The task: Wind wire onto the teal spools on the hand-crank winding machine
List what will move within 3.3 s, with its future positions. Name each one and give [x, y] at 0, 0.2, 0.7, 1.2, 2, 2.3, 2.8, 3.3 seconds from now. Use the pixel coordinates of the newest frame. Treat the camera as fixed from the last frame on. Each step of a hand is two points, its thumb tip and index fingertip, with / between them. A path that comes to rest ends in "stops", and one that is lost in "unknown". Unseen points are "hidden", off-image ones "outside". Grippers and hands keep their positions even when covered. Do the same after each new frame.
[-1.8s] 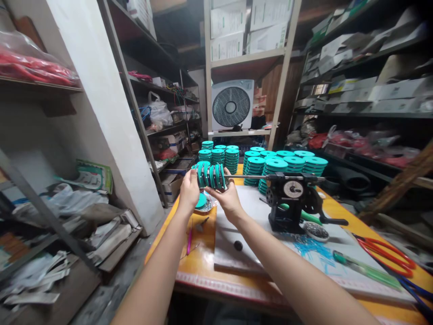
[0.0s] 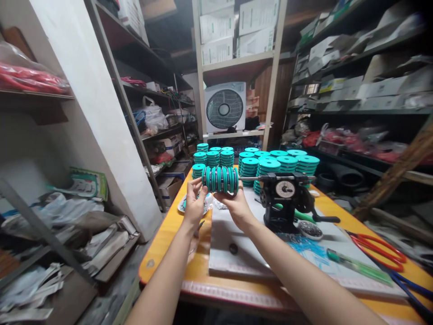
stack of teal spools: [221, 180] [228, 179] [244, 182] stops
left hand: [207, 185]/[203, 180] [215, 192]/[209, 186] [222, 198]/[222, 179] outside outside outside outside outside
right hand: [217, 193]/[231, 173] [232, 206]/[242, 184] outside outside outside outside outside outside

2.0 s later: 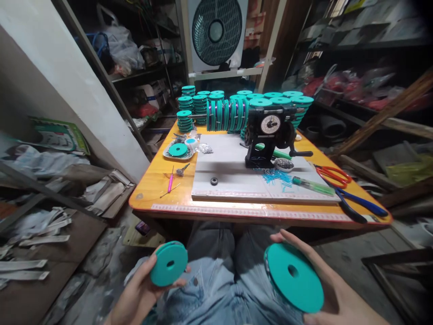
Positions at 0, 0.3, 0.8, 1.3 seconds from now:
single teal spool: [169, 264] [186, 261] [212, 256] [214, 257]
single teal spool: [293, 275] [284, 277] [251, 276] [251, 273]
left hand: [155, 251]/[175, 246] [175, 243]/[189, 245] [204, 253]/[202, 241] [208, 251]/[209, 233]
right hand: [305, 316]/[283, 234] [304, 324]/[274, 233] [263, 319]/[244, 239] [265, 320]/[245, 227]

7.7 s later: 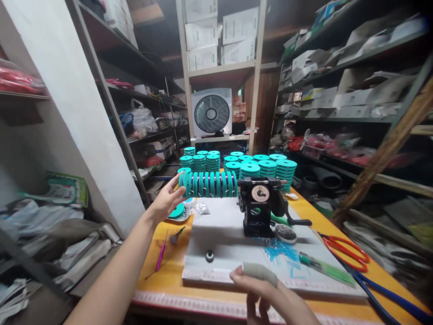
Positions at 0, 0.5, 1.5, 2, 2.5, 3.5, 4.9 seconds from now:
small round metal nut: [210, 256] [210, 256] [210, 256] [210, 256] [210, 256] [183, 188] [183, 181]
left hand: [184, 185]/[186, 173] [155, 178]/[165, 166] [189, 183]/[190, 182] [190, 188]/[190, 176] [209, 262]/[215, 248] [185, 180]/[183, 178] [182, 176]/[182, 172]

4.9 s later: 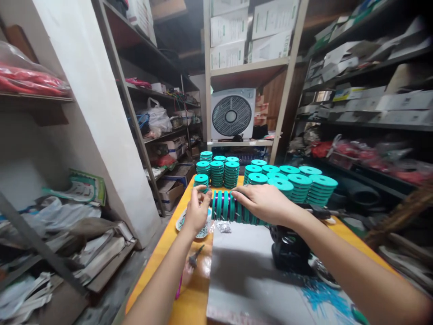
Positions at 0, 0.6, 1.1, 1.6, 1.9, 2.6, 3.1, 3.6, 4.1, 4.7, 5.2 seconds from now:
left hand: [207, 195]/[206, 189] [210, 199]/[212, 188] [207, 202]/[211, 191] [207, 198]/[215, 188] [212, 192]/[216, 185] [214, 192]/[217, 185] [215, 196]/[220, 183] unknown

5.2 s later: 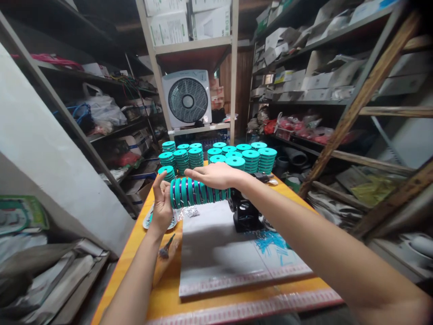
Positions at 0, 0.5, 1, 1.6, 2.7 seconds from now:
left hand: [169, 186]/[165, 171] [170, 185]/[172, 174] [171, 186]/[173, 175] [166, 194]/[165, 180] [163, 184]/[175, 180]
right hand: [185, 173]/[191, 178] [186, 171]/[190, 175] [186, 173]/[191, 176] [193, 159]/[190, 170] [203, 227]/[199, 225]

